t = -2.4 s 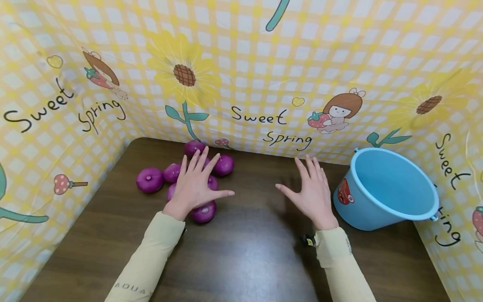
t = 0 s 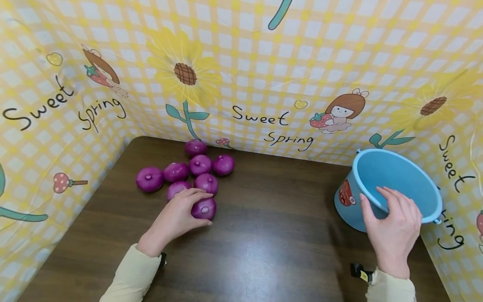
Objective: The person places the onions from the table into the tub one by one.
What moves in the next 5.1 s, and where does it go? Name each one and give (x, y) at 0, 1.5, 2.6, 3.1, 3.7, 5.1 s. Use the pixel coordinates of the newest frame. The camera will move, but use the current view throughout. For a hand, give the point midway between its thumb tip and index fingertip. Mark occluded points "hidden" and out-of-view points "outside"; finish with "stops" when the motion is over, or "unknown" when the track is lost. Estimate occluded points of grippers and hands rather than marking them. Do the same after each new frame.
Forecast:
light blue plastic bucket: (388, 190) (375, 186) (326, 179) (302, 185) (281, 195) (274, 198)
purple onion: (204, 209) (208, 208) (216, 196) (215, 191) (211, 182) (211, 172)
left hand: (205, 208) (205, 207) (211, 196) (211, 191) (206, 183) (204, 175)
right hand: (360, 191) (351, 198) (307, 205) (287, 214) (268, 229) (289, 221)

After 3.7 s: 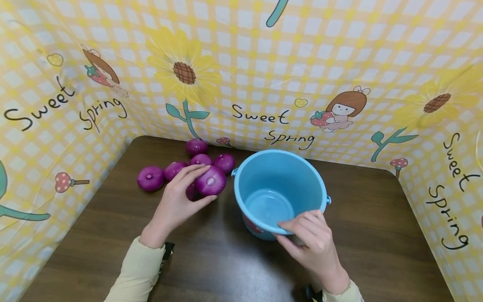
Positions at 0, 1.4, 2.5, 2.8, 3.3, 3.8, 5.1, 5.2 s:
light blue plastic bucket: (280, 195) (273, 197) (274, 196) (272, 197) stops
purple onion: (211, 181) (210, 171) (228, 167) (234, 168) (244, 170) (254, 176) (254, 208) (254, 208)
left hand: (205, 183) (203, 174) (221, 173) (226, 173) (236, 176) (246, 183) (228, 171) (222, 169)
right hand: (267, 229) (288, 221) (292, 219) (290, 220) stops

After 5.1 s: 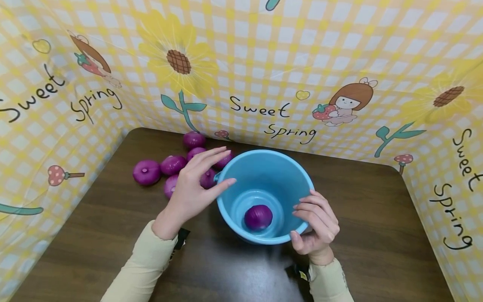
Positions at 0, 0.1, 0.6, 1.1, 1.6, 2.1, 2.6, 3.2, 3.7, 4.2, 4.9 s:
purple onion: (206, 178) (206, 178) (206, 178) (206, 178) (206, 178) (206, 178) (207, 177) (209, 179) (210, 178) (209, 176) (205, 166)
left hand: (224, 168) (218, 165) (207, 161) (203, 160) (202, 163) (203, 170) (205, 174) (207, 176) (208, 176) (206, 173) (202, 163)

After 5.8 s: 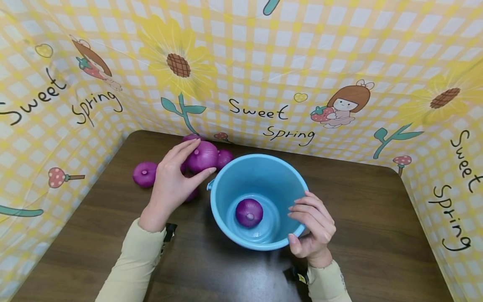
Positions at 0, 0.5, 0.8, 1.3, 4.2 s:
purple onion: (203, 157) (207, 156) (215, 158) (223, 160) (249, 228)
left hand: (200, 156) (205, 157) (210, 160) (220, 163) (234, 165)

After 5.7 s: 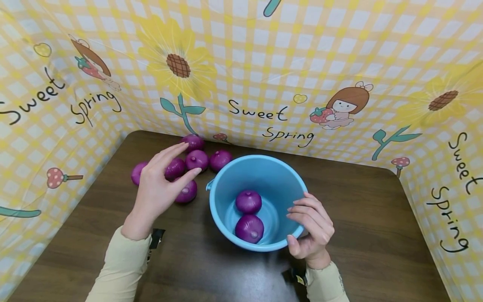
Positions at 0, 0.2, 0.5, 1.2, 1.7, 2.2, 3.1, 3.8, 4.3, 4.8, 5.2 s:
purple onion: (185, 190) (185, 190) (185, 190) (185, 190) (185, 190) (185, 190) (182, 189) (182, 189) (183, 188) (185, 184) (186, 180)
left hand: (187, 159) (182, 159) (177, 159) (176, 163) (175, 170) (175, 177) (178, 184) (178, 185) (179, 185) (180, 181) (181, 179)

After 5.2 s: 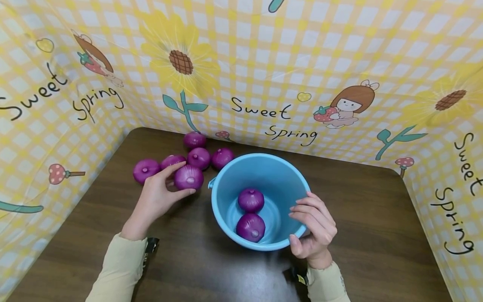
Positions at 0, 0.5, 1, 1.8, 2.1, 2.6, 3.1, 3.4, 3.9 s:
purple onion: (189, 178) (189, 173) (191, 169) (192, 163) (194, 160) (199, 156) (204, 155) (209, 156) (219, 157)
left hand: (183, 176) (183, 172) (185, 168) (186, 163) (186, 161) (191, 158) (197, 157) (201, 159) (211, 161)

